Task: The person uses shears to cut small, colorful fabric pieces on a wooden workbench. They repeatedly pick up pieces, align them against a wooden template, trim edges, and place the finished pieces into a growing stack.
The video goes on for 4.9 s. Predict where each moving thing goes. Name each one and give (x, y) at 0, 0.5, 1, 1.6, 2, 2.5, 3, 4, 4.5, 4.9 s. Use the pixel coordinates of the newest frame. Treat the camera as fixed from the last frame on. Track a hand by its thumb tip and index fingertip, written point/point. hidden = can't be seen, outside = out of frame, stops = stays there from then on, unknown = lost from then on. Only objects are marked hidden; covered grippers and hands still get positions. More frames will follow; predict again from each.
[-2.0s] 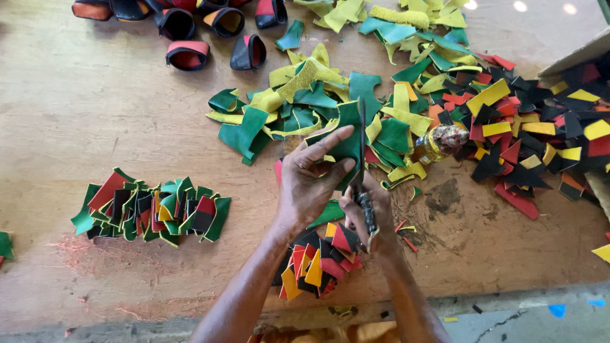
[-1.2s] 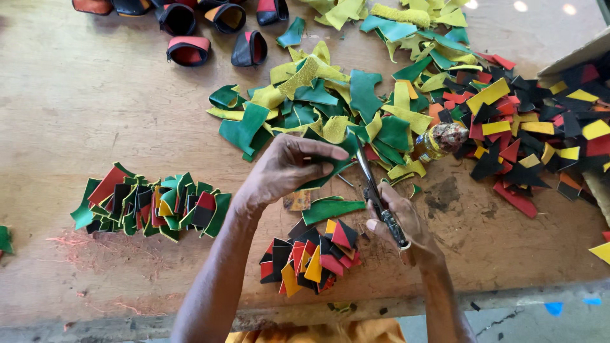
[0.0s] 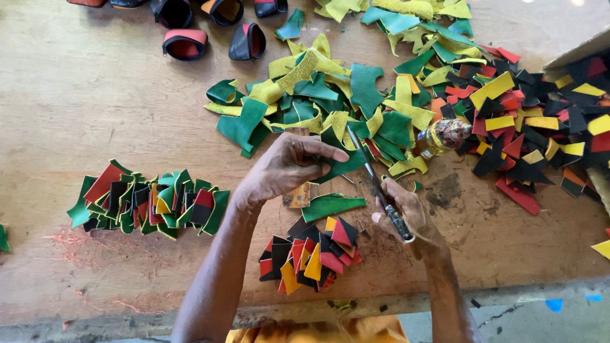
black-handled metal shears: (376, 183) (385, 170) (380, 176) stops
rectangular wooden template: (297, 194) (297, 194) (297, 166) (300, 173) (304, 166) (309, 166) (302, 154) (293, 159) (299, 166) (301, 171)
curved green leather piece: (338, 156) (337, 147) (350, 155) (337, 159) (323, 156) (326, 152) (318, 159) (308, 157) (316, 160) (319, 160)
left hand: (326, 173)/(345, 158) (327, 161)/(329, 109) (287, 143)/(282, 135) (297, 173)/(277, 153) (297, 163)/(295, 144) (298, 168)/(296, 144) (310, 167)/(299, 154) (298, 165)/(290, 153) (306, 169)/(297, 157) (303, 175)/(302, 154)
right hand: (372, 214)/(385, 207) (383, 187)/(401, 179) (362, 163)/(373, 132) (340, 170)/(344, 154) (318, 157)/(325, 155) (324, 154)/(331, 156) (321, 156)/(322, 156) (320, 167)/(323, 152) (316, 172)/(320, 156) (322, 171)/(326, 155)

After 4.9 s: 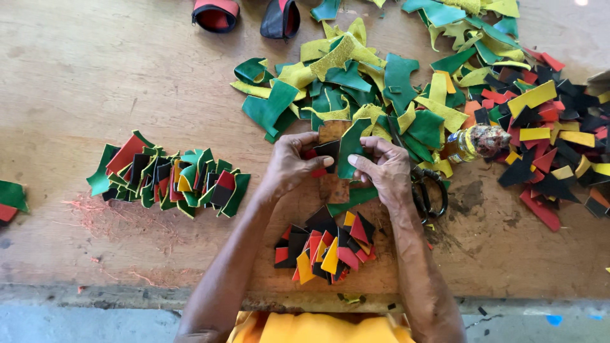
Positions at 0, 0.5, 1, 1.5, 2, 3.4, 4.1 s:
rectangular wooden template: (333, 157) (332, 157) (327, 158) (328, 158) (326, 144) (321, 158) (321, 158)
curved green leather piece: (351, 148) (350, 148) (343, 143) (344, 143) (342, 146) (353, 151) (385, 162)
left hand: (333, 161)/(333, 140) (338, 158)/(331, 141) (332, 152)/(327, 134) (332, 150)/(326, 134) (330, 152)/(324, 137) (354, 142)/(356, 137) (394, 149)/(397, 149)
right hand: (352, 159)/(358, 142) (350, 161)/(355, 140) (391, 134)/(357, 138) (393, 135)/(359, 138) (386, 137)/(356, 140) (418, 195)/(424, 189) (399, 213)/(403, 209)

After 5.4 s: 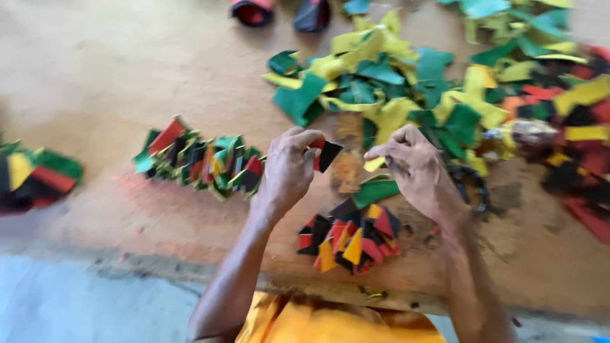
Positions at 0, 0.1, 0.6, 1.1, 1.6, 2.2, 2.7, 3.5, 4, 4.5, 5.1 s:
rectangular wooden template: (348, 152) (348, 152) (348, 152) (348, 152) (348, 152) (348, 152) (348, 152) (342, 148) (350, 152) (349, 150) (365, 156)
curved green leather piece: (376, 163) (345, 170) (315, 173) (286, 177) (259, 180) stops
red and black leather patch: (325, 154) (304, 164) (259, 190) (253, 193) (247, 195) stops
red and black triangle-patterned patch: (387, 223) (387, 223) (387, 223) (387, 223) (387, 223) (383, 218) (377, 185) (376, 147) (372, 151) (385, 141) (366, 152)
left hand: (314, 154)/(317, 145) (295, 153)/(303, 145) (248, 172)/(253, 171) (260, 168)/(264, 153) (316, 226)/(322, 203) (346, 266)/(376, 248) (370, 196)/(368, 180) (351, 154)/(325, 127) (352, 143)/(348, 135) (340, 129)/(345, 121) (342, 128)/(360, 136)
right hand: (388, 166)/(374, 156) (369, 173)/(352, 162) (282, 186)/(251, 179) (270, 188)/(263, 170) (360, 199)/(354, 191) (389, 232)/(385, 206) (406, 184)/(393, 185) (395, 144)/(386, 139) (398, 136)/(382, 140) (395, 142)/(403, 129) (375, 149)/(382, 140)

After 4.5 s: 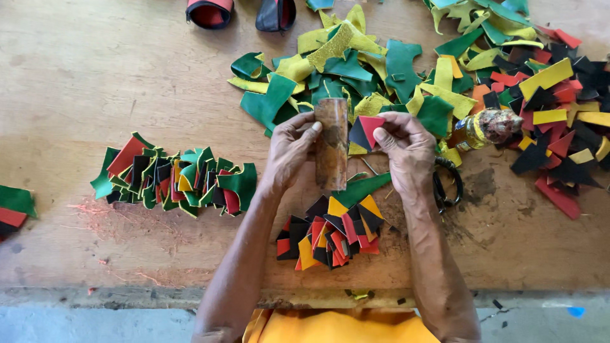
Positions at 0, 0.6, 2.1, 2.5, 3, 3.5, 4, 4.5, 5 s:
rectangular wooden template: (331, 144) (347, 149) (344, 151) (346, 153) (295, 118) (310, 125) (326, 132) (314, 126) (322, 134)
red and black triangle-patterned patch: (366, 132) (347, 145) (335, 148) (337, 149) (289, 118) (303, 123) (317, 129) (306, 123) (314, 128)
green leather strip with yellow back: (370, 106) (370, 106) (370, 106) (370, 106) (370, 106) (392, 121) (373, 132) (437, 115) (362, 83)
left hand: (320, 123)/(324, 114) (321, 123)/(341, 129) (334, 145)/(339, 134) (338, 149)/(338, 134) (287, 113)/(288, 98) (302, 119)/(303, 106) (322, 127)/(321, 115) (308, 119)/(307, 107) (318, 126)/(316, 111)
right hand: (377, 133)/(383, 118) (357, 141)/(363, 131) (352, 153)/(359, 138) (355, 150)/(363, 137) (393, 132)/(403, 117) (388, 128)/(390, 116) (383, 130)/(389, 112) (442, 131)/(442, 128) (375, 144)/(391, 108)

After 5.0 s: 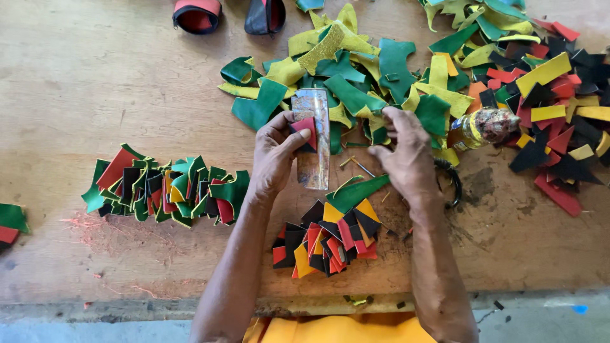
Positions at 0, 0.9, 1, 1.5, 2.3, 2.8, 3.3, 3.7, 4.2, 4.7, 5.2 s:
rectangular wooden template: (312, 139) (319, 141) (320, 140) (318, 140) (330, 145) (319, 143) (319, 145) (319, 145) (320, 144) (317, 145) (326, 138)
red and black triangle-patterned patch: (303, 134) (310, 137) (310, 136) (308, 137) (322, 147) (312, 141) (313, 142) (312, 141) (311, 141) (309, 140) (319, 130)
angular green leather scrap: hidden (381, 125) (390, 115) (371, 139) (347, 148) (336, 143) (341, 135) (337, 134) (335, 138) (334, 138) (345, 129)
left hand: (307, 131)/(305, 116) (316, 134)/(315, 122) (316, 133)/(315, 121) (314, 132)/(315, 120) (329, 147)/(327, 134) (325, 145)/(317, 133) (326, 145)/(318, 133) (325, 144)/(318, 132) (325, 142)/(318, 131) (323, 142)/(316, 131) (331, 134)/(324, 126)
right hand: (367, 148)/(381, 111) (387, 139)/(389, 121) (395, 122)/(399, 110) (380, 121)/(378, 105) (356, 134)/(364, 117) (397, 111)/(363, 112) (354, 141)/(359, 123) (350, 139)/(355, 121) (346, 147)/(351, 124) (412, 111)/(388, 111) (427, 112)/(402, 112)

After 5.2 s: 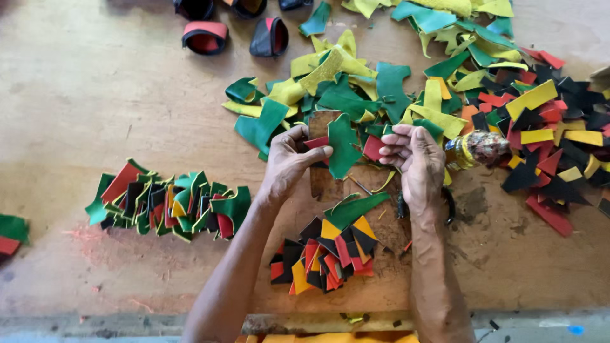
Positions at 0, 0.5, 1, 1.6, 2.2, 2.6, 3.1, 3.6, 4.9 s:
rectangular wooden template: (324, 154) (326, 167) (330, 167) (312, 144) (316, 147) (316, 142) (313, 137) (321, 144) (316, 141)
red and black triangle-patterned patch: (317, 147) (320, 156) (324, 157) (299, 137) (306, 139) (308, 136) (301, 129) (314, 137) (308, 135)
angular green leather scrap: (342, 146) (344, 162) (345, 160) (322, 126) (331, 134) (331, 133) (336, 135) hidden hidden
long jagged green leather strip: hidden hidden hidden hidden (382, 94) (381, 141) (357, 143) (335, 161) (331, 163)
left hand: (329, 151)/(322, 143) (331, 165)/(329, 155) (335, 164)/(333, 150) (312, 137)/(303, 117) (319, 141)/(313, 132) (320, 139)/(314, 116) (315, 132)/(309, 110) (326, 143)/(323, 125) (322, 138)/(316, 127)
right hand: (420, 131)/(397, 130) (400, 136)/(395, 131) (378, 142)/(377, 137) (323, 79)/(322, 54) (388, 120)/(398, 106) (398, 130)/(411, 106) (368, 160)/(370, 122) (345, 157)/(350, 137) (335, 165)/(342, 143)

